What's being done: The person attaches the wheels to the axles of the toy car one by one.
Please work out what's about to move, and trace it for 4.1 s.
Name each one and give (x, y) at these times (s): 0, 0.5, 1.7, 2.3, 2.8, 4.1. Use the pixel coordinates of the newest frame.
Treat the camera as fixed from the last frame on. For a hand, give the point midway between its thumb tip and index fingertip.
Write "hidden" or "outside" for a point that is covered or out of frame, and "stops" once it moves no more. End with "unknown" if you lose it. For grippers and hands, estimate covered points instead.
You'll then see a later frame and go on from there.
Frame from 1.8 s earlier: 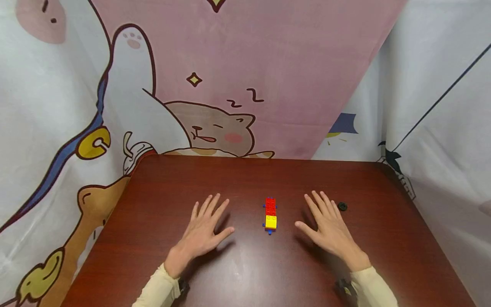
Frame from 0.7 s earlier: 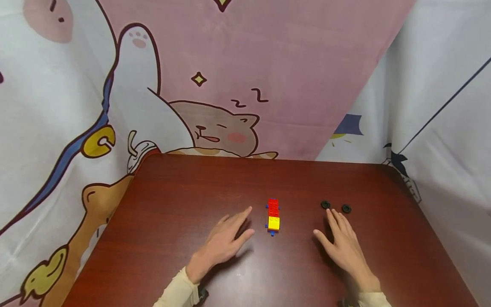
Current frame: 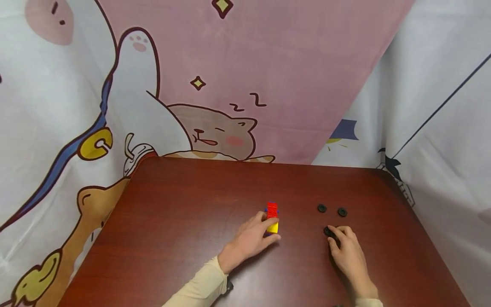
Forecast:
red, yellow and blue toy car: (272, 217) (273, 217) (264, 192) stops
black toy wheel: (328, 231) (317, 229) (276, 204) (270, 205) (269, 204) hidden
left hand: (284, 230) (284, 226) (270, 197) (270, 198) stops
right hand: (335, 232) (323, 229) (278, 202) (272, 203) (275, 201) (276, 203)

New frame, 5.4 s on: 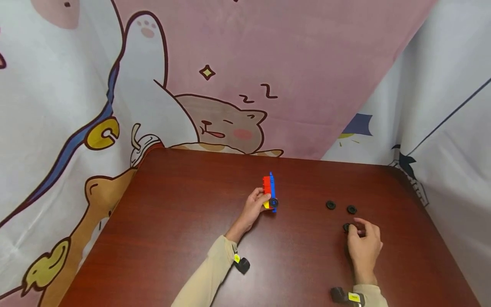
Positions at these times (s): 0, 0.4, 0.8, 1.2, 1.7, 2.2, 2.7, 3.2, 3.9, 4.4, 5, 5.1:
red, yellow and blue toy car: (269, 193) (267, 195) (267, 196) (266, 198) (265, 200) (270, 205) (268, 207) (266, 209) (265, 208) (262, 198) (267, 196) (268, 196)
black toy wheel: (274, 203) (272, 208) (274, 207) (271, 209) (268, 211) (272, 218) (270, 218) (267, 220) (268, 218) (268, 210) hidden hidden
black toy wheel: (348, 228) (352, 225) (335, 212) (293, 199) (280, 192) (277, 195) (276, 196) (274, 197) (272, 196) (271, 187) hidden hidden
left hand: (275, 194) (274, 193) (274, 193) (274, 195) (273, 193) (276, 199) (277, 194) (277, 195) (274, 195) (266, 187) (272, 190) (274, 192)
right hand: (361, 224) (355, 221) (339, 211) (301, 199) (287, 192) (284, 195) (283, 198) (280, 194) (279, 193) (277, 195) (275, 200) (276, 201)

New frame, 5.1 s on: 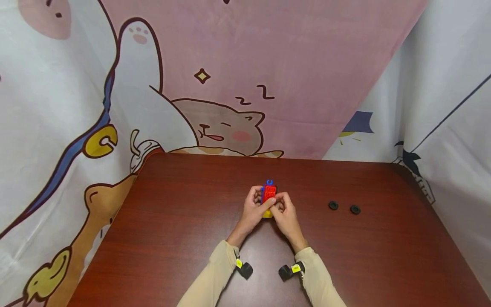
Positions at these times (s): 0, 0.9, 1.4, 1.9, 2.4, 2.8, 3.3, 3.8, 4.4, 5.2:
black toy wheel: (333, 206) (333, 206) (333, 206) (333, 206) (334, 205) (332, 205) (316, 201) (286, 202) (272, 207) (271, 210)
right hand: (277, 203) (284, 195) (291, 196) (338, 201) (340, 202) (337, 203) (318, 199) (289, 202) (280, 208) (283, 202)

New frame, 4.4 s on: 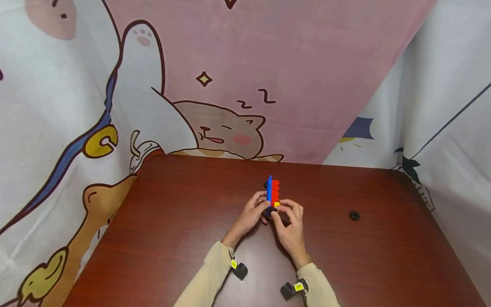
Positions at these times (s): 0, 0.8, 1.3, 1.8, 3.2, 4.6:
red, yellow and blue toy car: (273, 197) (276, 199) (276, 199) (276, 200) (271, 203) (271, 208)
right hand: (279, 212) (282, 206) (283, 206) (283, 206) (280, 209) (360, 215)

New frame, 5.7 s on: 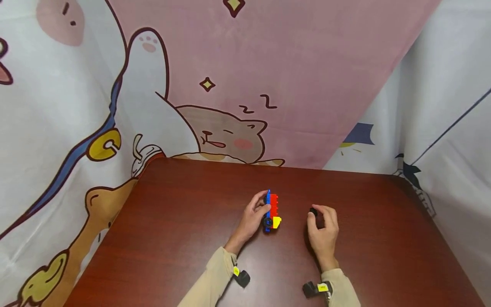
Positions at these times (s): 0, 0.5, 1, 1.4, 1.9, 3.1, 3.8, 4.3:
black toy wheel: (314, 212) (273, 204) (272, 203) (271, 203) (267, 206) (265, 204) (260, 200) (268, 196)
right hand: (317, 210) (277, 204) (277, 204) (276, 205) (273, 206) (278, 203) (279, 207) (283, 205)

